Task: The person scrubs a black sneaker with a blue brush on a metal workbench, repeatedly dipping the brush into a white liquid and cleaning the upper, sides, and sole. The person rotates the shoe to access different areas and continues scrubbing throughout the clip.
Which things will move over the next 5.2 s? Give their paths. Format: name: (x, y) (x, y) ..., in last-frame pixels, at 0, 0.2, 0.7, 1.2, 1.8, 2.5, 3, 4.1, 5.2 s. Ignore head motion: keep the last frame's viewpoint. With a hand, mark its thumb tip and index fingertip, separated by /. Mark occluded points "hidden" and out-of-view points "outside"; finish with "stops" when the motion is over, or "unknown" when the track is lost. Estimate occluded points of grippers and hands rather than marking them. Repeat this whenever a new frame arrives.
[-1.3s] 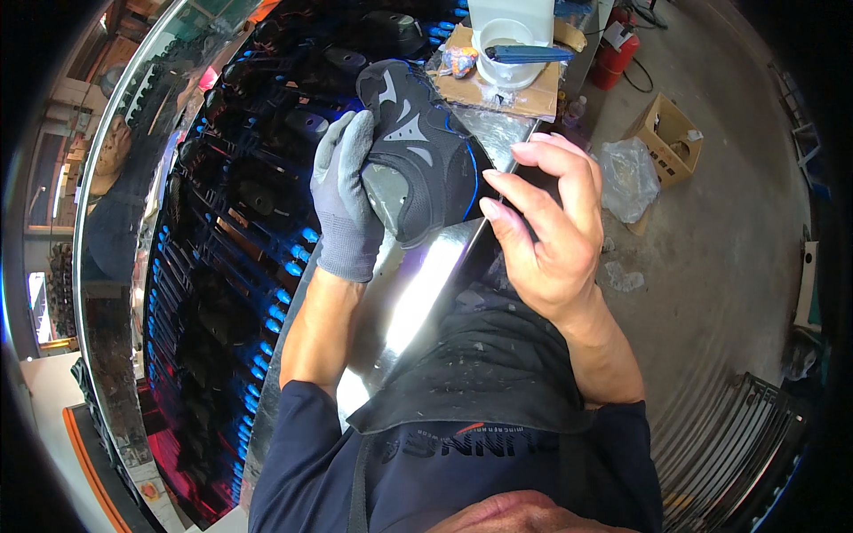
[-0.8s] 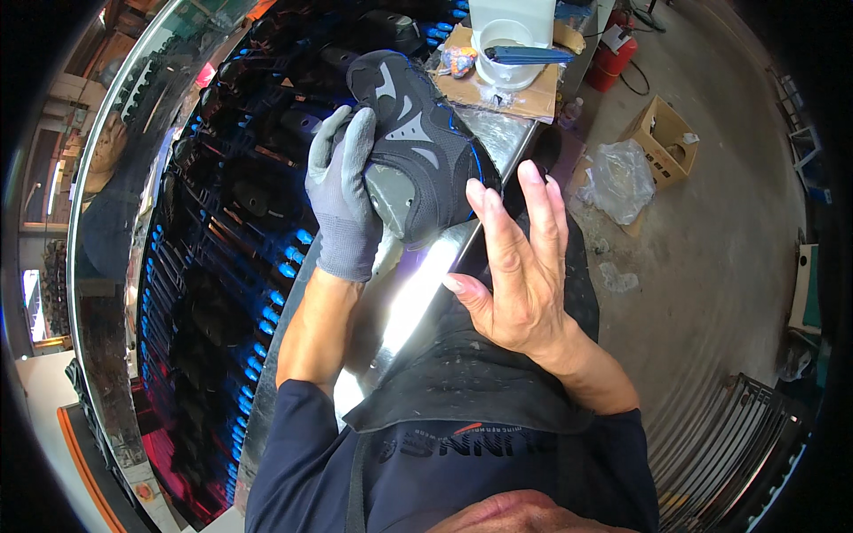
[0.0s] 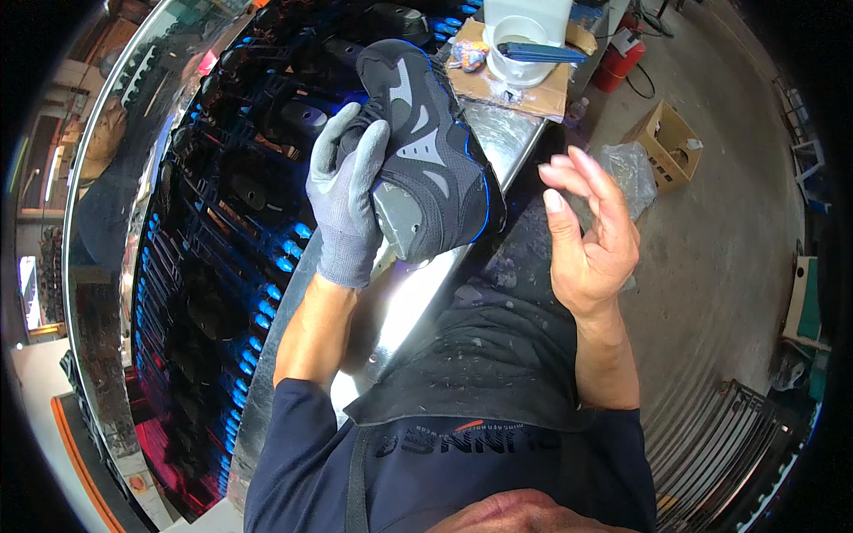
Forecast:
black sneaker with grey logo and blue trim: (424, 151) (411, 166) (247, 289) hidden hidden hidden hidden hidden hidden
left hand: (378, 132)/(360, 107) (363, 152)/(349, 124) (201, 303)/(193, 271) (213, 223)/(203, 219) (208, 215)/(195, 208) (254, 190)/(220, 170) (385, 210)/(369, 180) (202, 234)/(179, 229) (216, 238)/(182, 223)
right hand: (544, 195)/(567, 149) (547, 198)/(560, 163) (490, 181)/(488, 184) (522, 202)/(521, 211) (501, 224)/(505, 226) (505, 247)/(507, 237) (453, 299)/(447, 256) (470, 267)/(468, 221) (470, 261)/(468, 219)

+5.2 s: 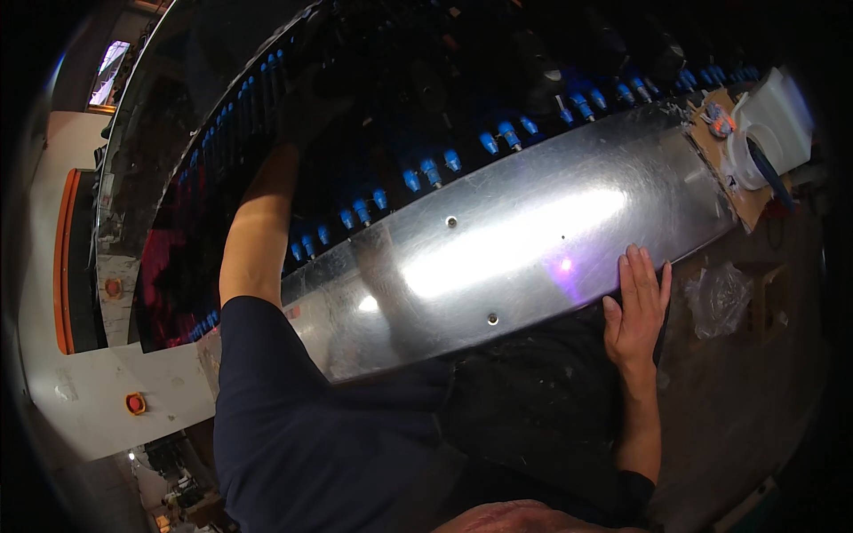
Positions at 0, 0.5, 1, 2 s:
left hand: (348, 99)/(317, 66) (334, 82)/(308, 62) (434, 114)/(419, 70) (605, 313)/(621, 293)
right hand: (604, 296)/(623, 256) (605, 296)/(625, 253) (658, 274)/(678, 238) (637, 266)/(670, 228)

